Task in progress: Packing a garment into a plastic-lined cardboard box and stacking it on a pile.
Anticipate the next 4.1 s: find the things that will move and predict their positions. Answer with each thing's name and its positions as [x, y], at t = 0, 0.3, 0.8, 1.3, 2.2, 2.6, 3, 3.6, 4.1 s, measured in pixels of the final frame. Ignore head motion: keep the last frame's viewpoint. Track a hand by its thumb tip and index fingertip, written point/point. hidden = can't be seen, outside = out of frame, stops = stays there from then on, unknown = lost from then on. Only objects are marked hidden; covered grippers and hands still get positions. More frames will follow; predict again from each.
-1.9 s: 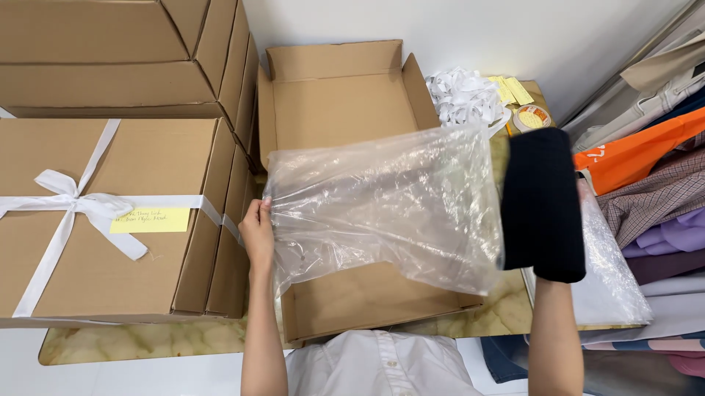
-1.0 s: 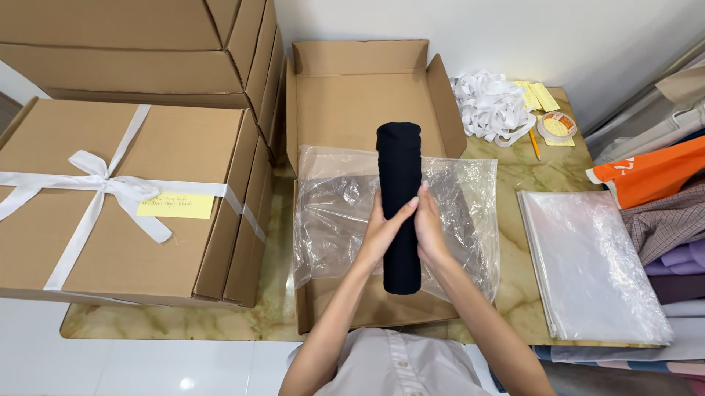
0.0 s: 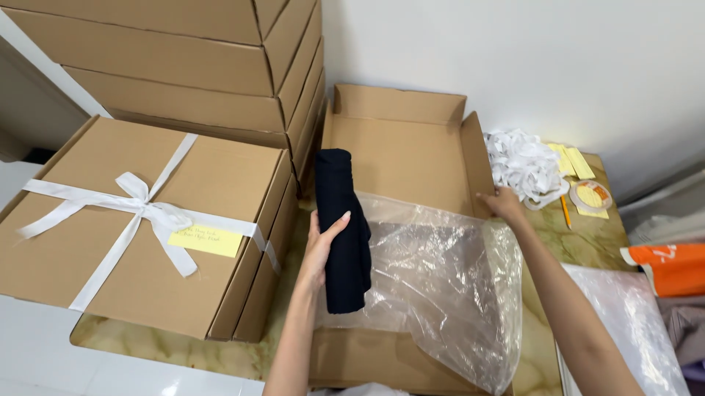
rolled black garment: [343, 230] [332, 220] [332, 199] [332, 159] [324, 139] [324, 139] hidden hidden hidden
clear plastic bag: [419, 280] [419, 280] [419, 280] [419, 280] [419, 280] [419, 280] [419, 280] [416, 299] [416, 320]
brown cardboard box with hinged lid: [402, 225] [407, 223] [443, 224] [446, 226] [443, 225] [409, 224] [405, 234] [401, 240] [401, 240]
left hand: [357, 211]/[324, 206] [343, 197]/[314, 195] [348, 177]/[315, 183] [345, 166]/[321, 148] [358, 153]/[357, 153] [332, 191]/[329, 177] [340, 221]/[333, 204] [323, 279]/[311, 265] [314, 288]/[304, 280]
right hand: [475, 193]/[489, 189] [489, 195]/[493, 196] [529, 207]/[531, 213] [530, 208]/[531, 213] [528, 211]/[531, 212] [491, 199]/[493, 196] [486, 236]/[499, 219] [506, 309]/[510, 311] [537, 314]/[529, 314]

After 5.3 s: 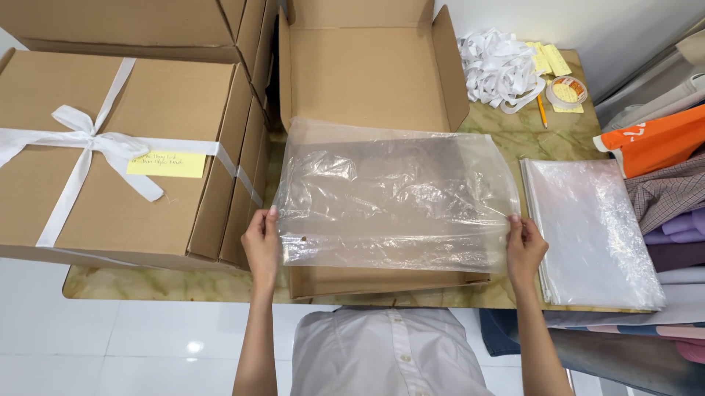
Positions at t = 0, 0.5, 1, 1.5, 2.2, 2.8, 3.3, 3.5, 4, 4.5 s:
clear plastic bag: [394, 198] [400, 192] [394, 200] [395, 198] [399, 196] [405, 209] [420, 194] [419, 179] [424, 172] [424, 172]
left hand: [271, 210]/[278, 219] [269, 199]/[277, 207] [280, 194]/[283, 202] [281, 191]/[285, 199] [290, 177]/[282, 172] [298, 164]/[293, 163] [326, 147]/[323, 132] [318, 143]/[316, 118] [319, 121]/[323, 109] [324, 108]/[322, 97]
right hand: [516, 214]/[508, 219] [525, 234]/[524, 222] [502, 216]/[499, 218] [499, 202]/[499, 203] [504, 190]/[502, 193] [522, 175]/[516, 178] [523, 161]/[527, 158] [529, 151]/[529, 148] stops

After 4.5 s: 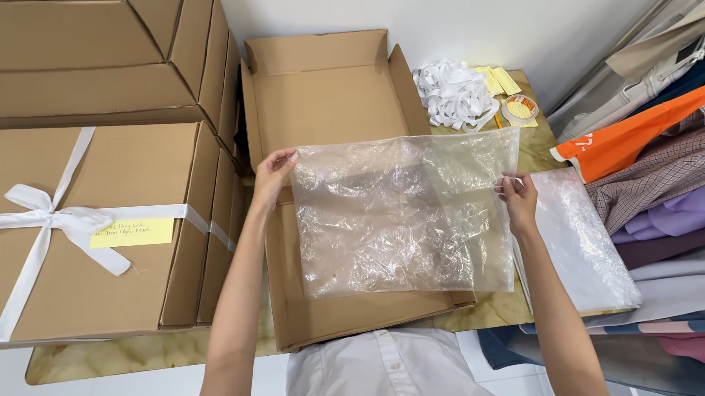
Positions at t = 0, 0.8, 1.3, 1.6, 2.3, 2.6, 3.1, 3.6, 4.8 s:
clear plastic bag: [405, 213] [408, 218] [436, 221] [413, 165] [383, 187] [382, 189] [385, 188] [394, 177] [383, 198]
left hand: [299, 159]/[295, 149] [354, 176]/[336, 151] [430, 153]/[428, 156] [385, 90]/[390, 92] [335, 109]/[342, 115] [344, 131]/[332, 133] [323, 158]/[320, 154] [297, 128]/[297, 132] [311, 164]/[296, 137]
right hand: [507, 177]/[506, 172] [504, 172]/[502, 166] [541, 151]/[539, 153] [574, 179]/[526, 192] [459, 187]/[464, 186] [440, 196]/[453, 184] [462, 186]/[464, 186] [505, 155]/[505, 159] [453, 173]/[465, 151]

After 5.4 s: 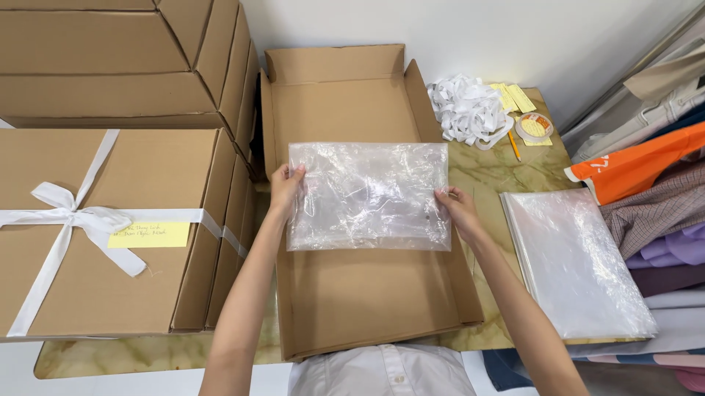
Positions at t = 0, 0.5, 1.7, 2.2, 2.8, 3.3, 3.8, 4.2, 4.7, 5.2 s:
clear plastic bag: [369, 196] [357, 154] [355, 138] [354, 136] [354, 136] [354, 136] [354, 136] [354, 136] [355, 141] [365, 166]
left hand: [301, 166]/[301, 169] [294, 131]/[296, 135] [333, 152]/[320, 141] [321, 154]/[307, 142] [325, 150]/[310, 140] [351, 122]/[349, 106] [335, 118]/[321, 108] [345, 135]/[333, 123] [312, 156]/[293, 140] [320, 185]/[310, 178]
right hand: [435, 191]/[438, 189] [417, 134]/[421, 139] [367, 149]/[372, 135] [333, 158]/[332, 140] [383, 139]/[387, 123] [354, 127]/[350, 106] [388, 119]/[394, 106] [350, 148]/[349, 129] [403, 166]/[422, 140] [418, 184]/[426, 180]

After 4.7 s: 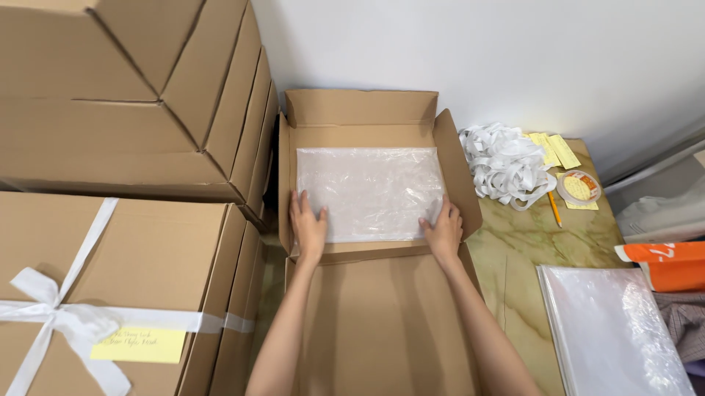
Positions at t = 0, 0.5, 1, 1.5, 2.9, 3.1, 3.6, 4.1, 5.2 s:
clear plastic bag: [371, 195] [380, 222] [524, 293] [620, 364] [638, 378] stops
brown cardboard box with hinged lid: [377, 251] [377, 251] [377, 251] [377, 251] [377, 251] [377, 251] [377, 251] [377, 271] [394, 302]
left hand: [324, 210]/[305, 190] [331, 241]/[320, 229] [421, 271]/[423, 259] [513, 371]/[506, 365] [510, 370]/[505, 366] [513, 367]/[517, 363] [328, 286]/[333, 282] [296, 218]/[291, 218] [284, 295]/[290, 286]
right hand: [421, 223]/[445, 196] [437, 249]/[446, 241] [605, 382]/[616, 387] outside outside outside/[579, 390] [468, 306]/[464, 281] [473, 312]/[461, 292] [566, 299]/[524, 282]

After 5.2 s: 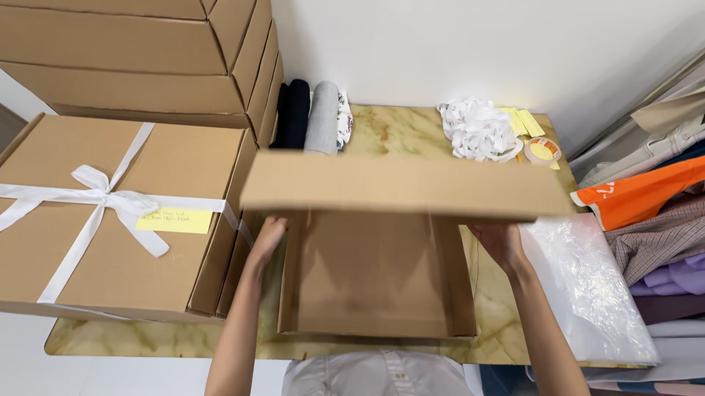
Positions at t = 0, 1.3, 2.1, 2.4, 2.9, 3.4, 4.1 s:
brown cardboard box with hinged lid: [380, 231] [383, 247] [382, 241] [382, 239] [381, 240] [380, 239] [381, 228]
left hand: [288, 217]/[292, 215] [293, 259]/[294, 241] [304, 254]/[295, 261] [309, 249]/[291, 271] [307, 248]/[288, 272] [301, 252]/[293, 276] [294, 252]/[291, 270]
right hand: [511, 201]/[481, 196] [473, 278]/[477, 253] [459, 273]/[476, 281] [457, 269]/[475, 281] [459, 271]/[470, 280] [462, 271]/[465, 280] [370, 282]/[372, 258]

